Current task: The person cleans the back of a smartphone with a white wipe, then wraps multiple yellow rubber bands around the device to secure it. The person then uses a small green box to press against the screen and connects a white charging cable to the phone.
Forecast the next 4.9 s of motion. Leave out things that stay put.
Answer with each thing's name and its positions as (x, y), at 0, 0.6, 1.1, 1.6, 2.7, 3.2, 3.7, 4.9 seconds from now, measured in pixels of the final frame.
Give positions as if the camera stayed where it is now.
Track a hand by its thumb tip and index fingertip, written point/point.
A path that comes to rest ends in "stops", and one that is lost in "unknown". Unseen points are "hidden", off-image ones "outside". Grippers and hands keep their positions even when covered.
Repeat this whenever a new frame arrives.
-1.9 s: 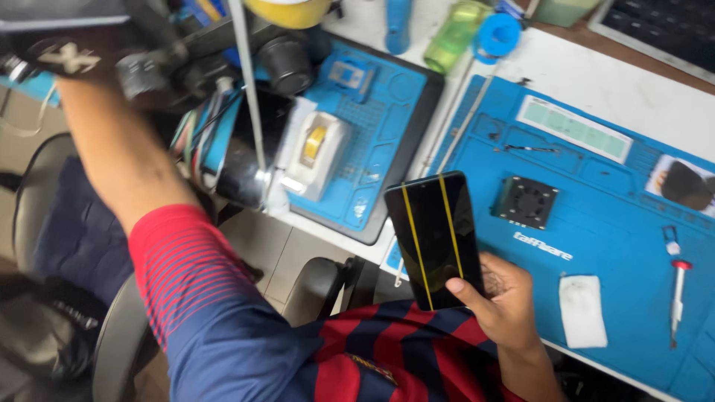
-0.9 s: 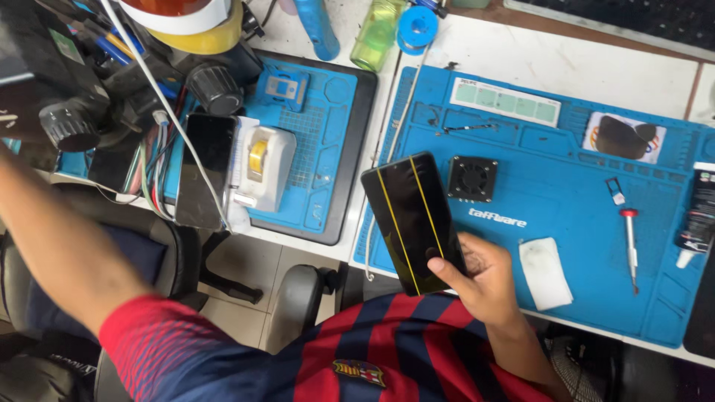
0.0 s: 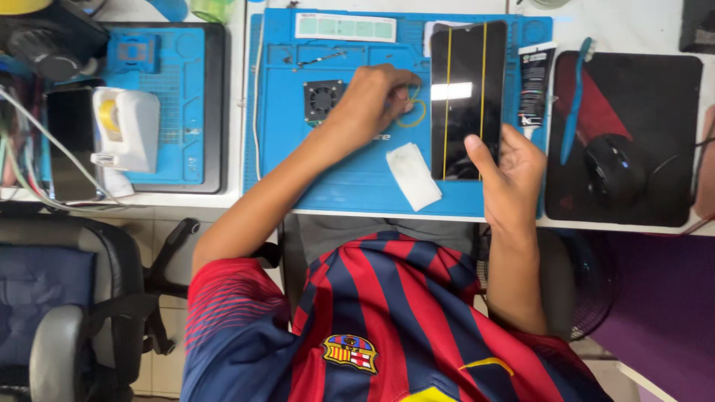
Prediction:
black smartphone: (466, 100) (364, 117) (380, 109) (403, 145) (369, 145) (392, 161) (421, 169) (387, 167)
yellow rubber band: (411, 103) (434, 87) (436, 86) (434, 100) (414, 138) (448, 120) (425, 167) (426, 158)
left hand: (408, 100)/(416, 83) (333, 102)/(363, 84) (328, 104)/(364, 60) (379, 129)/(423, 151) (321, 111)/(407, 123) (343, 137)/(434, 129) (391, 168)/(439, 153) (396, 119)/(419, 184)
right hand: (469, 141)/(472, 124) (443, 105)/(436, 102) (444, 80)/(447, 74) (444, 120)/(461, 16) (505, 149)/(515, 54) (533, 117)/(590, 28) (434, 128)/(437, 114) (458, 192)/(428, 105)

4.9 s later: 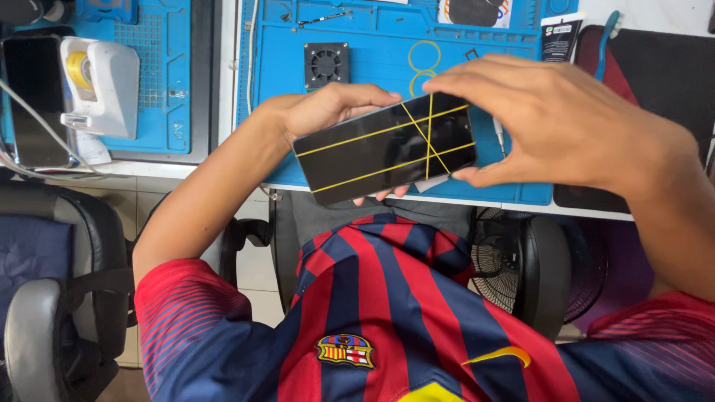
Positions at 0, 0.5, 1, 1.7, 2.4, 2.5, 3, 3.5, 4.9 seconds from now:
black smartphone: (385, 148) (375, 154) (354, 144) (329, 103) (378, 109) (384, 94) (375, 94) (405, 115) (376, 27)
yellow rubber band: (428, 140) (419, 145) (391, 132) (351, 74) (410, 88) (403, 67) (361, 66) (380, 109) (350, 87)
yellow rubber band: (423, 56) (423, 56) (423, 56) (426, 36) (455, 45) (485, 27) (457, 95) (441, 110) (392, 57)
left hand: (396, 96)/(418, 166) (385, 102)/(405, 174) (354, 89)/(389, 161) (299, 46)/(376, 103) (352, 81)/(407, 112) (344, 73)/(408, 95) (326, 106)/(384, 72) (392, 159)/(342, 71) (346, 40)/outside
right hand: (460, 176)/(432, 80) (447, 181)/(428, 88) (453, 135)/(423, 73) (430, 35)/(437, 30) (458, 68)/outside (465, 58)/outside (427, 107)/(467, 57) (418, 126)/(449, 39) (474, 115)/(629, 20)

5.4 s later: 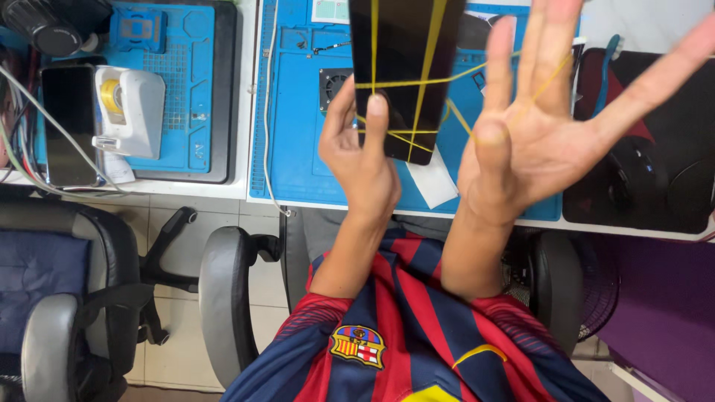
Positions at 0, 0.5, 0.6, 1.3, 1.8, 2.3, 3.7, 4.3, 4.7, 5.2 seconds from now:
black smartphone: (404, 67) (454, 95) (459, 94) (452, 109) (428, 81) (421, 78) (425, 86) (385, 82) (384, 75) (412, 106)
yellow rubber band: (397, 134) (391, 139) (390, 140) (382, 147) (410, 148) (404, 148) (402, 153) (379, 133) (378, 127) (377, 158)
yellow rubber band: (447, 80) (517, 62) (481, 92) (442, 117) (424, 92) (414, 95) (412, 111) (382, 84) (382, 81) (405, 122)
yellow rubber band: hidden hidden hidden hidden hidden hidden hidden (435, 103) (439, 107) (534, 41)
left hand: (381, 100)/(362, 73) (411, 123)/(404, 98) (416, 125)/(409, 100) (417, 130)/(406, 102) (398, 111)/(361, 67) (390, 111)/(364, 99) (389, 114)/(369, 83) (337, 91)/(375, 69) (330, 71)/(396, 44) (384, 92)/(439, 115)
right hand: (514, 115)/(683, 41) (477, 56)/(494, 16) (478, 54)/(478, 42) (509, 48)/(501, 33) (429, 149)/(474, 105) (435, 149)/(463, 107) (470, 167)/(451, 132) (431, 121)/(435, 114) (458, 91)/(458, 85) (534, 47)/outside

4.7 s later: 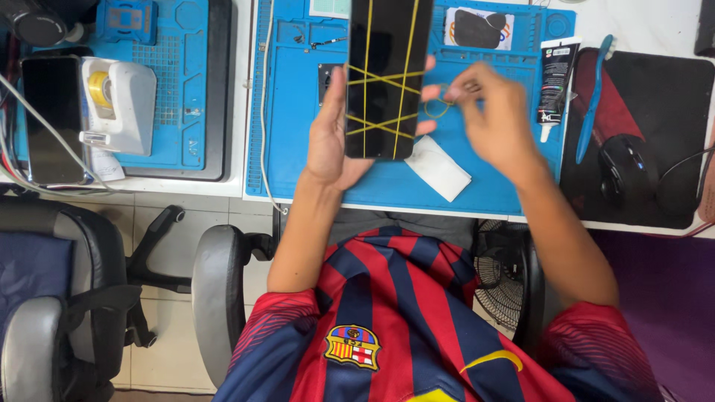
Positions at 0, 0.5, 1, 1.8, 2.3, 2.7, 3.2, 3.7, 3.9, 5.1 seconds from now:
black smartphone: (387, 73) (415, 105) (425, 144) (429, 115) (394, 113) (445, 108) (435, 123) (396, 151) (386, 153) (333, 67)
yellow rubber band: (380, 125) (378, 156) (374, 172) (383, 168) (393, 172) (380, 172) (365, 173) (350, 173) (344, 166) (305, 117)
yellow rubber band: (384, 78) (407, 121) (412, 155) (407, 136) (393, 135) (392, 140) (391, 147) (390, 153) (387, 153) (321, 73)
yellow rubber band: (437, 106) (536, 42) (443, 114) (461, 150) (460, 98) (480, 95) (444, 112) (417, 140) (413, 142) (336, 44)
left hand: (333, 66)/(399, 41) (387, 89)/(440, 114) (421, 122)/(441, 149) (395, 93)/(450, 121) (342, 105)/(430, 115) (396, 140)/(438, 107) (413, 151)/(427, 119) (398, 115)/(407, 170) (400, 114)/(410, 173) (292, 14)/(372, 54)
right hand: (457, 91)/(457, 85) (537, 48)/outside (449, 154)/(431, 17) (471, 158)/outside (571, 114)/outside (435, 116)/(640, 26) (439, 105)/(427, 97) (429, 183)/(406, 98) (437, 179)/(416, 107) (445, 95)/(443, 86)

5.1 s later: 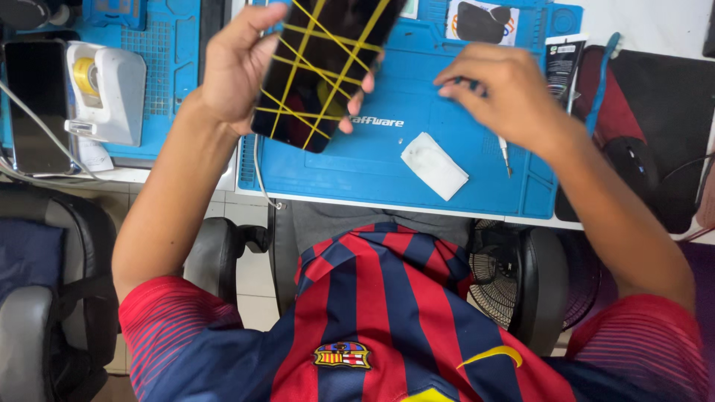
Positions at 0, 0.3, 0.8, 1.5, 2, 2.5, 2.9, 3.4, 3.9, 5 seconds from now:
black smartphone: (326, 61) (301, 56) (366, 121) (385, 158) (381, 180) (385, 195) (377, 188) (357, 105) (373, 111) (379, 118)
yellow rubber band: (296, 114) (290, 106) (326, 162) (338, 185) (333, 194) (337, 211) (333, 189) (315, 84) (348, 65) (369, 76)
yellow rubber band: (313, 67) (299, 53) (355, 133) (382, 163) (381, 177) (388, 195) (390, 187) (376, 130) (381, 132) (387, 149)
yellow rubber band: (330, 36) (304, 14) (374, 114) (407, 153) (408, 170) (418, 189) (425, 185) (410, 151) (406, 166) (397, 182)
yellow rubber band: (368, 61) (368, 61) (458, 25) (433, 120) (448, 131) (464, 150) (501, 180) (490, 174) (477, 198) (476, 200)
left hand: (281, 2)/(367, 47) outside/(343, 16) (351, 78)/(401, 117) (404, 125)/(408, 161) (397, 129)/(414, 183) (403, 162)/(410, 202) (366, 140)/(416, 179) (351, 167)/(374, 76) (418, 143)/(397, 101) (422, 157)/(363, 72)
right hand: (443, 91)/(441, 82) (379, 83)/(377, 67) (465, 16)/outside (435, 151)/(413, 71) (442, 150)/(434, 136) (457, 163)/(446, 153) (477, 184)/(481, 154) (480, 166)/(489, 147) (467, 181)/(461, 171) (466, 191)/(463, 180)

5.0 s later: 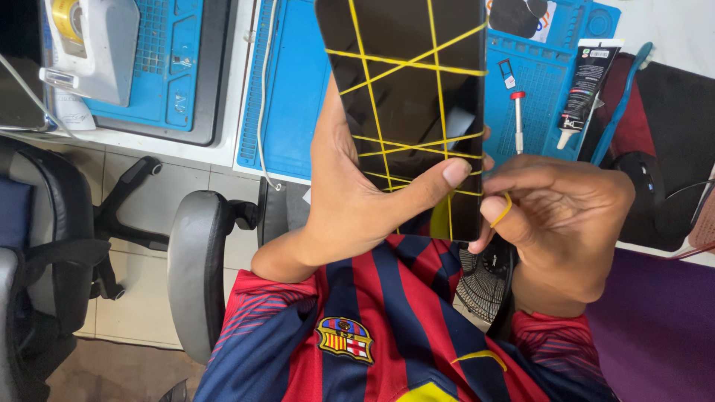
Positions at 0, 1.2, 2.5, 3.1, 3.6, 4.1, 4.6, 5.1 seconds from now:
black smartphone: (411, 112) (413, 113) (448, 120) (434, 121) (454, 127) (461, 132) (450, 128) (454, 129)
yellow rubber band: (407, 64) (414, 65) (451, 50) (434, 62) (459, 83) (467, 94) (457, 82) (461, 84)
yellow rubber band: (416, 146) (418, 148) (437, 134) (426, 151) (432, 168) (437, 175) (429, 169) (433, 170)
yellow rubber band: (422, 182) (423, 183) (440, 175) (422, 187) (416, 204) stops
yellow rubber band: (503, 210) (498, 201) (491, 204) (496, 206) (495, 224) (494, 232) (494, 226) (492, 232)
left hand: (459, 160)/(405, 58) (460, 164)/(392, 64) (462, 158)/(452, 62) (468, 175)/(411, 59) (474, 191)/(423, 76) (476, 199)/(428, 76) (474, 189)/(417, 64) (473, 192)/(421, 68)
right hand: (491, 198)/(487, 185) (485, 188)/(486, 184) (482, 197)/(475, 178) (489, 201)/(454, 129) (483, 221)/(469, 115) (487, 227)/(481, 127) (485, 226)/(479, 124) (489, 226)/(476, 123)

